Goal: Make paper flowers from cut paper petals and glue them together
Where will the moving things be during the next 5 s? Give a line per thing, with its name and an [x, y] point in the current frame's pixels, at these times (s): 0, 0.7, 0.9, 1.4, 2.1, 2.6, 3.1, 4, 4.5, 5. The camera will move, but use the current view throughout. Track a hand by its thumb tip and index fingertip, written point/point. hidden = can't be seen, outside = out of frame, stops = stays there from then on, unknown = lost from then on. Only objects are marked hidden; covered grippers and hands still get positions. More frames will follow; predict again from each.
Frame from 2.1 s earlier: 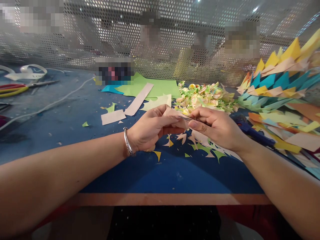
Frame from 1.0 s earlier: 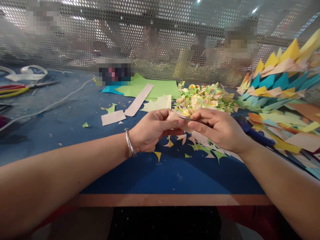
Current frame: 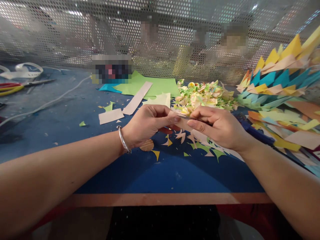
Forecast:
pale pink paper rectangle: [181, 121] [182, 122] [182, 123] [184, 123] [184, 123] [185, 125] [185, 125] [187, 128] [187, 129] [187, 131]
left hand: [182, 119]/[177, 124] [184, 120]/[178, 124] [184, 121]/[177, 126] [182, 120]/[180, 124] [182, 121]/[181, 125] [182, 123]/[180, 127] [181, 123]/[181, 127] [183, 125]/[183, 132] stops

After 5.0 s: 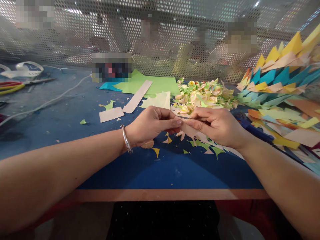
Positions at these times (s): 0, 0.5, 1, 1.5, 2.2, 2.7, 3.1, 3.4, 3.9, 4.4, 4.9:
small dark red thread snips: [193, 119] [193, 118] [193, 119] [194, 120] [198, 113] [193, 110] [195, 108] [195, 108] [195, 110] [194, 112] [192, 115]
pale pink paper rectangle: [186, 129] [180, 133] [160, 123] [160, 129] [160, 129] [160, 129] [160, 129] [160, 129] [159, 131] [170, 121] [178, 117]
left hand: [184, 123]/[181, 130] [184, 123]/[174, 130] [165, 112]/[164, 107] [167, 111]/[170, 110] [173, 121]/[170, 119] [171, 123]/[174, 119] [166, 120]/[167, 122] [162, 121]/[168, 121] [163, 125]/[161, 123] [167, 112]/[163, 106] [172, 112]/[164, 107]
right hand: [186, 123]/[191, 129] [186, 122]/[194, 129] [184, 124]/[191, 126] [184, 125]/[190, 124] [187, 118]/[196, 119] [189, 115]/[194, 118] [190, 113]/[194, 115] [190, 113]/[194, 115] [188, 115]/[195, 117] [187, 119]/[193, 120] [185, 121]/[191, 123]

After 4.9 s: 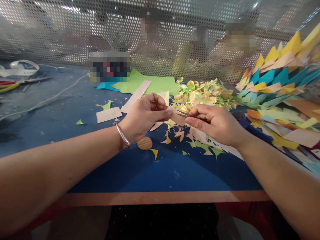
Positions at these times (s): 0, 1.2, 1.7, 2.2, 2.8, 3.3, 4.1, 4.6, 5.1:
small dark red thread snips: [191, 115] [197, 112] [199, 130] [196, 136] stops
pale pink paper rectangle: [177, 117] [177, 126] [176, 136] [176, 140] [162, 142] stops
thin pale pink paper strip: hidden hidden [173, 114] [176, 118] [178, 115] [174, 112] [177, 121] [178, 123] [179, 123]
left hand: [170, 113]/[163, 107] [173, 114]/[165, 106] [179, 122]/[174, 114] [181, 128]/[178, 119] [181, 127]/[182, 113] [183, 121]/[179, 111] [184, 127]/[178, 110] [184, 131]/[183, 110] [184, 129]/[182, 109]
right hand: [184, 121]/[190, 124] [187, 115]/[196, 116] [187, 117]/[191, 120] [182, 125]/[185, 130] [182, 118]/[188, 125] [185, 117]/[183, 115] [180, 127]/[182, 128] [180, 128]/[182, 126] [180, 127]/[185, 123]

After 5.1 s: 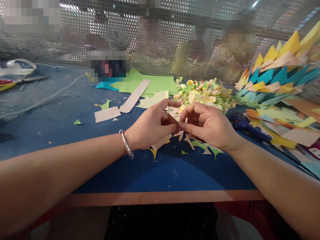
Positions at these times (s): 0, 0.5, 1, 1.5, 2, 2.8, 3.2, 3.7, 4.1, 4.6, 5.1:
left hand: [182, 129]/[181, 109] [181, 126]/[182, 108] [182, 126]/[183, 106] [183, 128]/[186, 104] [182, 128]/[185, 104] [180, 133]/[180, 133] [177, 131]/[178, 133] [179, 121]/[180, 128] [184, 132]/[179, 138] [181, 124]/[180, 128] [184, 128]/[181, 131]
right hand: [178, 126]/[184, 123] [179, 126]/[183, 120] [177, 127]/[180, 120] [178, 130]/[182, 120] [177, 129]/[183, 125] [176, 131]/[184, 125] [178, 128]/[185, 125] [182, 126]/[188, 123] [183, 130]/[188, 128] [185, 121]/[185, 116] [182, 121]/[185, 123]

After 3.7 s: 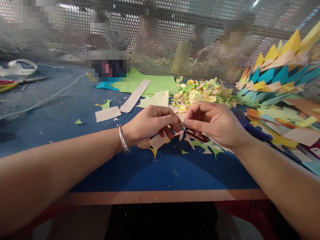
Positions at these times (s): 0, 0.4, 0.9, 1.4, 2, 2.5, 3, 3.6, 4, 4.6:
thin pale pink paper strip: [182, 123] [182, 125] [182, 118] [183, 121] [181, 115] [180, 114] [181, 115] [179, 111] [182, 112] [180, 116]
thin blue rolling stick: hidden hidden hidden hidden hidden hidden hidden [175, 111] [182, 104] [215, 96]
left hand: [179, 121]/[180, 127] [184, 131]/[180, 138] [182, 123]/[181, 128] [184, 127]/[181, 130] [178, 115]/[174, 122] [177, 114]/[173, 122] [178, 114]/[174, 120] [179, 109]/[178, 113] [184, 112]/[182, 116] [182, 112]/[178, 117]
right hand: [182, 125]/[188, 123] [183, 129]/[189, 127] [185, 121]/[185, 116] [182, 121]/[186, 123] [187, 132]/[190, 134] [186, 128]/[189, 130] [187, 132]/[189, 132] [184, 126]/[185, 126] [181, 121]/[187, 124] [196, 104]/[201, 101]

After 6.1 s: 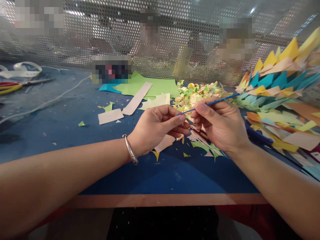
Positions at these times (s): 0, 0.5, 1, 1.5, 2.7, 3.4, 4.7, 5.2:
thin pale pink paper strip: [183, 118] [183, 121] [181, 123] [186, 122] [183, 120] [180, 121] [182, 125] [181, 121]
thin blue rolling stick: [209, 104] [209, 105] [208, 107] [213, 106] [209, 112] stops
left hand: [188, 117]/[182, 121] [181, 102]/[184, 119] [184, 112]/[184, 121] [186, 117]/[183, 131] [183, 120]/[180, 127] [181, 118]/[179, 125] [181, 126]/[179, 127] [179, 123]/[178, 119]
right hand: [195, 105]/[197, 109] [194, 107]/[195, 112] [192, 111]/[194, 113] [194, 112]/[195, 115] [195, 112]/[195, 121] [193, 115]/[197, 122] stops

